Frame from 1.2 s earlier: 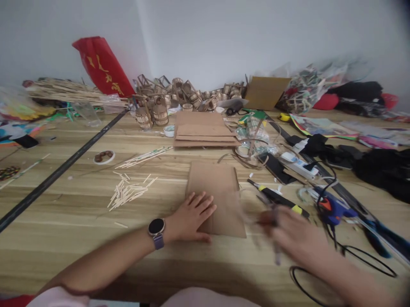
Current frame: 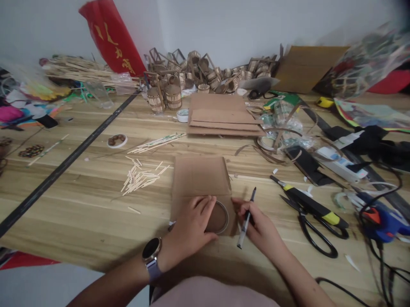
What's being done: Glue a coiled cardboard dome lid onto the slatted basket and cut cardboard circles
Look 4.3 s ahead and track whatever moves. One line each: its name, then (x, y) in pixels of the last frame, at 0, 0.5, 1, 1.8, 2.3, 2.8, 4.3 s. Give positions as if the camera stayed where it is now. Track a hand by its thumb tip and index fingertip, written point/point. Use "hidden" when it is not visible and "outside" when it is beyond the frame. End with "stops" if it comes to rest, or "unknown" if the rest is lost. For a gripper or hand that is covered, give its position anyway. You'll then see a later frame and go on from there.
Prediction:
thin tape roll ring: (215, 217) (225, 213) (223, 216) stops
left hand: (218, 234)/(219, 198) (226, 231)/(227, 197) (223, 237)/(227, 200) (223, 238)/(224, 201) stops

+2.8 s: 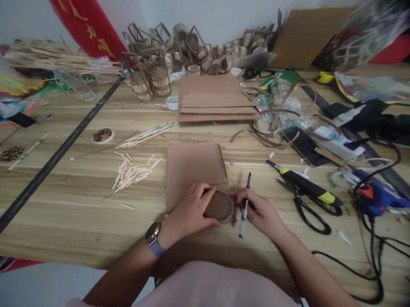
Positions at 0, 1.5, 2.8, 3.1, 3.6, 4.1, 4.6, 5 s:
black pen with clear barrel: (245, 206) (245, 207) (274, 200) (253, 203) (238, 199) (245, 214) (240, 213) (243, 207)
right hand: (244, 204)/(238, 206) (244, 206)/(239, 206) (263, 196)/(251, 196) (234, 201)/(230, 203) (224, 199)/(219, 199) (228, 205)/(223, 205) (222, 207)/(218, 207) (226, 204)/(222, 206)

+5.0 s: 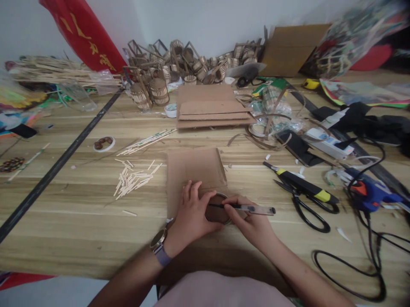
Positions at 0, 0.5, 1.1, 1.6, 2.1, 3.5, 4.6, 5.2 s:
black pen with clear barrel: (243, 208) (244, 218) (244, 213) (237, 205) (235, 184) (242, 202) (269, 218) (233, 197)
right hand: (227, 206)/(223, 208) (226, 213)/(224, 219) (227, 211)/(226, 218) (222, 205)/(222, 212) (226, 193)/(235, 200) (225, 206)/(225, 207) (241, 210)/(239, 216) (221, 202)/(225, 210)

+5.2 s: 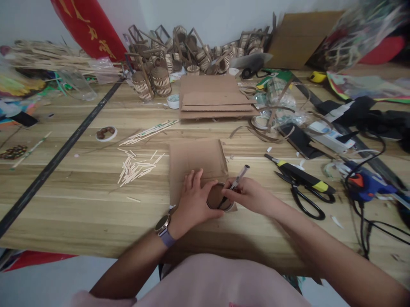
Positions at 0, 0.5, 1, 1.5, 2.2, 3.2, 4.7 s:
black pen with clear barrel: (234, 185) (230, 172) (236, 185) (248, 195) (241, 197) (239, 193) (240, 190)
right hand: (222, 190)/(226, 198) (220, 179)/(225, 183) (223, 192)/(224, 193) (232, 193)/(229, 194) (224, 194)/(219, 193) (224, 195)/(225, 200) (229, 192)/(223, 193)

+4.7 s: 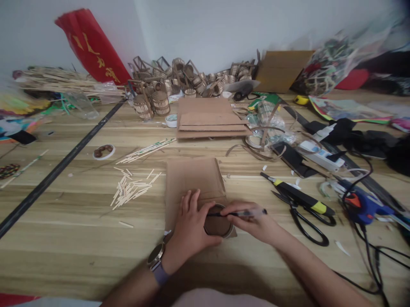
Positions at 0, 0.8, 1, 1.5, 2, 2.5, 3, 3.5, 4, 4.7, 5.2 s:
black pen with clear barrel: (238, 213) (245, 222) (240, 229) (248, 221) (238, 219) (216, 204) (242, 214) (245, 220) (254, 221) (242, 230) (237, 216)
right hand: (226, 216)/(221, 216) (231, 216)/(225, 217) (225, 223)/(219, 221) (231, 216)/(227, 224) (225, 212)/(227, 229) (210, 204)/(215, 207) (231, 216)/(232, 219) (230, 218)/(225, 217) (237, 213)/(234, 221) (230, 219)/(231, 233) (222, 211)/(221, 220)

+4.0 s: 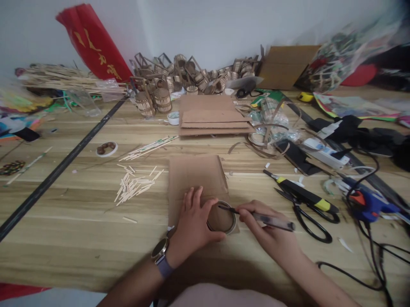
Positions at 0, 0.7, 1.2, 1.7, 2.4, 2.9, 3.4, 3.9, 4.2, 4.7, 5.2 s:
black pen with clear barrel: (258, 217) (246, 226) (241, 212) (239, 201) (258, 198) (236, 179) (284, 172) (279, 180) (277, 184) (281, 190) (284, 194)
thin tape roll ring: (222, 217) (221, 217) (221, 217) (221, 218) (201, 202) (179, 215) (177, 204) (174, 206) stops
flat brown cardboard sheet: (199, 191) (199, 191) (199, 191) (199, 191) (199, 191) (205, 192) (238, 184) (234, 188) (234, 189) (235, 193) (236, 190)
left hand: (222, 239)/(216, 202) (222, 237)/(216, 201) (221, 237)/(216, 201) (221, 237)/(216, 201) (203, 213)/(194, 187) (181, 216)/(176, 204) (179, 209)/(171, 198) (198, 225)/(199, 223) (197, 224)/(198, 230) (189, 222)/(191, 228) (208, 244)/(205, 255)
right hand: (241, 209)/(237, 217) (234, 215)/(235, 229) (225, 207)/(224, 216) (226, 198)/(229, 207) (248, 200)/(243, 200) (227, 183)/(232, 181) (263, 178)/(272, 178) (260, 183)/(269, 184) (260, 187)/(269, 188) (263, 189)/(274, 192) (264, 189)/(276, 194)

